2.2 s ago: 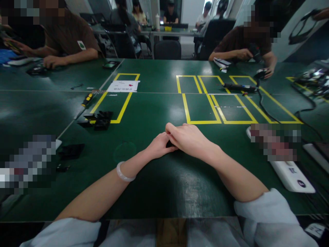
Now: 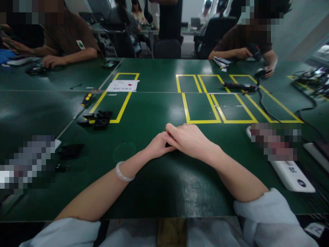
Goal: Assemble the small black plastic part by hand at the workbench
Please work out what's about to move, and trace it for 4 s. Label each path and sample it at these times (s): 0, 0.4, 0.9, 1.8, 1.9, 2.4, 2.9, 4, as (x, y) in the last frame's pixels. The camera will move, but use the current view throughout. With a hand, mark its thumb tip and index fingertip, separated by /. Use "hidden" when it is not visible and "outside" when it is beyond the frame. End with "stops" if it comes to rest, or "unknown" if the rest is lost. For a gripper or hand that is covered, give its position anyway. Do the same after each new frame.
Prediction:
right hand: (165, 135)/(170, 134) (169, 134)/(170, 134) (171, 134)/(170, 134) (169, 134)/(171, 135) (170, 134)/(170, 134) (172, 134)/(170, 134) (170, 134)/(171, 134) (167, 136)/(171, 136)

